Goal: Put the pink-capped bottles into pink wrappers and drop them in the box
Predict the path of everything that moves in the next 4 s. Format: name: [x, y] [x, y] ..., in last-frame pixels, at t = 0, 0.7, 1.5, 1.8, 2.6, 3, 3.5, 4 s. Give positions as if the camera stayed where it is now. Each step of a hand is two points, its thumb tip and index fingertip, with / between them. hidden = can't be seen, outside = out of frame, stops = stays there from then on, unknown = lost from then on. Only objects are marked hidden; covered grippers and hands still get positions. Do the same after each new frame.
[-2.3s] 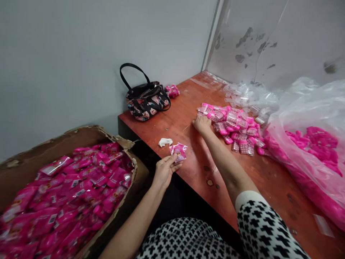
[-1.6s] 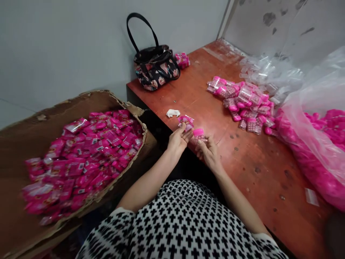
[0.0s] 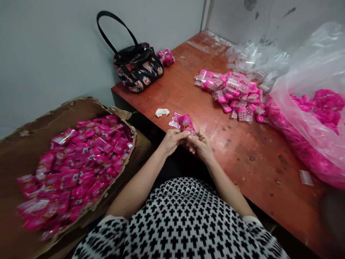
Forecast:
pink-capped clear bottle: [188, 131] [119, 132] hidden hidden hidden hidden hidden hidden
pink printed wrapper: [186, 124] [118, 131] hidden hidden hidden hidden hidden hidden
pink-capped clear bottle: hidden hidden hidden hidden hidden [215, 119] [201, 146] [199, 144]
pink printed wrapper: hidden [175, 120] [178, 119] [180, 118] [189, 125] [184, 125] [179, 129] [178, 129]
pink-capped clear bottle: hidden hidden hidden hidden hidden hidden [230, 127] [223, 138]
left hand: [191, 132]/[191, 136] [126, 131]/[144, 124] [178, 123]/[179, 119] [178, 122]/[180, 119] [189, 126]/[186, 128] [181, 126]/[181, 126] [177, 127]/[176, 131] [177, 129]/[177, 131]
right hand: [188, 136]/[191, 136] [180, 136]/[184, 138] [183, 127]/[186, 130] [183, 121]/[187, 120] [236, 77]/[246, 76] [216, 104]/[218, 95] [208, 140]/[206, 128] [200, 144]/[198, 147]

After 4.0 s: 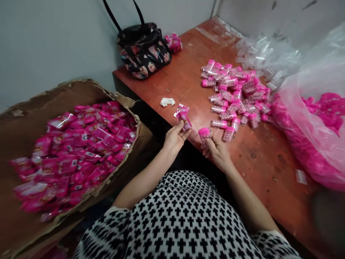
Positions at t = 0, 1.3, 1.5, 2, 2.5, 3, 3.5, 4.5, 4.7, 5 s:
pink-capped clear bottle: [205, 137] [200, 135] [199, 132] [194, 129] hidden hidden hidden hidden hidden hidden
pink printed wrapper: [185, 121] [195, 117] [199, 119] [191, 125] hidden hidden hidden hidden hidden hidden
pink-capped clear bottle: [218, 124] [218, 124] [218, 124] [218, 124] [218, 124] [218, 124] [211, 127] [194, 136] [196, 136] [197, 135]
pink printed wrapper: hidden hidden hidden [184, 111] [183, 111] [191, 114] [189, 128] [184, 126] stops
left hand: [183, 121]/[183, 123] [201, 124]/[194, 130] [204, 127]/[200, 133] [199, 134]/[196, 138] [183, 117]/[180, 110] [189, 121]/[189, 116] [193, 130]/[190, 132] [184, 121]/[184, 125] [184, 121]/[185, 125] [186, 121]/[188, 125]
right hand: [206, 138]/[203, 141] [199, 134]/[197, 137] [201, 133]/[197, 136] [198, 133]/[201, 132] [194, 134]/[195, 137] [192, 116]/[196, 112] [210, 120]/[215, 120] [193, 139]/[194, 141] [195, 138]/[196, 140] [195, 137]/[197, 140]

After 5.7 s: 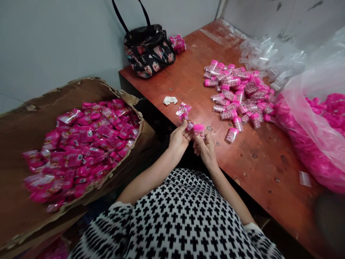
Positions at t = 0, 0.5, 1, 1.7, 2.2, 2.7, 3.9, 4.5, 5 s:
pink-capped clear bottle: [199, 132] [197, 132] [199, 133] [199, 130] [195, 131] [197, 132] [194, 134] stops
pink printed wrapper: [189, 124] [190, 121] [195, 119] [194, 116] [190, 119] [191, 120] [188, 123] [187, 124] [184, 124]
left hand: [187, 120]/[187, 123] [191, 120]/[191, 124] [200, 125]/[196, 129] [200, 128]/[198, 131] [197, 129]/[197, 133] [197, 129]/[196, 134] [193, 129]/[190, 136] [194, 131]/[193, 137] [191, 128]/[191, 132]
right hand: [197, 136]/[198, 138] [196, 135]/[197, 138] [196, 136]/[197, 137] [196, 134]/[196, 137] [194, 136]/[194, 139] [194, 136]/[194, 139] [189, 138]/[189, 142] stops

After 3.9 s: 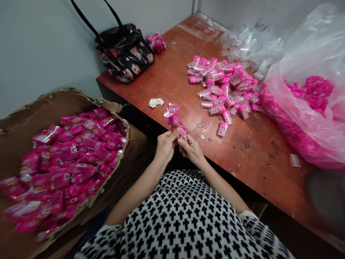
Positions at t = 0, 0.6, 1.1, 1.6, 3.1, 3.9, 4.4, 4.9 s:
pink-capped clear bottle: [182, 135] [182, 135] [180, 134] [180, 134] [190, 133] [190, 128] [187, 133] [187, 132]
pink printed wrapper: [176, 124] [174, 125] [172, 126] [174, 124] [187, 118] [192, 116] [187, 119] [187, 121]
left hand: [181, 130]/[180, 137] [182, 132]/[182, 137] [179, 129]/[180, 132] [178, 131]/[182, 132] [182, 128]/[185, 130] [188, 140]/[189, 144] [181, 130]/[183, 127] [179, 128]/[180, 132]
right hand: [178, 140]/[180, 143] [179, 140]/[182, 143] [176, 140]/[179, 144] [180, 138]/[181, 143] [189, 132]/[184, 140] [191, 130]/[189, 137] [188, 132]/[185, 136] [186, 133]/[185, 140]

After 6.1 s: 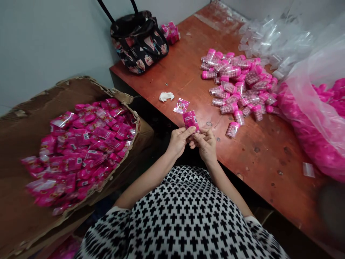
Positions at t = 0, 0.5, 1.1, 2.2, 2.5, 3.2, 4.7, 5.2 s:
pink-capped clear bottle: [192, 125] [134, 119] hidden hidden hidden hidden hidden hidden
pink printed wrapper: [190, 121] [131, 118] hidden hidden hidden hidden hidden hidden
pink-capped clear bottle: [232, 129] [232, 129] [232, 129] [232, 128] [229, 121] [201, 107] [204, 126] [200, 126]
pink printed wrapper: hidden [181, 106] [181, 106] [181, 106] [181, 106] [187, 116] [194, 115] [196, 113]
left hand: [196, 127]/[195, 134] [138, 122]/[152, 119] [165, 94]/[165, 93] [178, 106]/[177, 99] [182, 110]/[184, 105] [188, 113]/[188, 117] [194, 112]/[194, 115] [197, 112]/[197, 119]
right hand: [195, 134]/[199, 131] [182, 135]/[186, 129] [191, 134]/[191, 136] [228, 129]/[237, 130] [222, 123]/[224, 120] [192, 111]/[199, 110] [200, 129]/[201, 131] [197, 129]/[197, 132]

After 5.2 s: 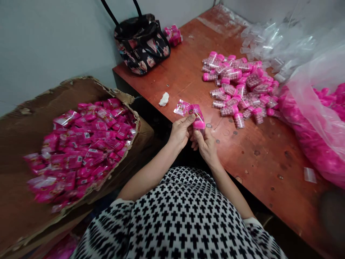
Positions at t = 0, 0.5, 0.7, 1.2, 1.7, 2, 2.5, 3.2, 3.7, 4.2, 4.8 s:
pink-capped clear bottle: [199, 128] [202, 128] [201, 127] [198, 126] [194, 126] [108, 113] hidden hidden hidden hidden hidden
pink printed wrapper: [196, 115] [199, 114] [198, 115] [196, 117] [191, 121] [107, 112] hidden hidden hidden hidden hidden
pink-capped clear bottle: [239, 120] [239, 120] [239, 120] [239, 120] [239, 120] [239, 120] [239, 120] [239, 120] [224, 127] [202, 131] [202, 130]
pink printed wrapper: hidden hidden hidden hidden hidden [185, 107] [182, 106] [196, 123] [189, 118] [192, 118] [199, 115]
left hand: [196, 114]/[196, 121] [203, 120]/[199, 122] [203, 121]/[198, 129] [202, 126]/[199, 132] [198, 130]/[193, 134] [125, 114]/[145, 110] [182, 111]/[184, 109] [197, 124]/[193, 126] [188, 116]/[188, 118] [192, 116]/[191, 120] [204, 122]/[200, 126]
right hand: [196, 131]/[196, 134] [197, 130]/[197, 132] [197, 130]/[197, 133] [197, 129]/[196, 134] [198, 130]/[198, 131] [200, 129]/[201, 130] [204, 128]/[205, 131] [216, 115]/[217, 112] [221, 128]/[219, 131] [199, 133]/[198, 137] [199, 133]/[198, 136]

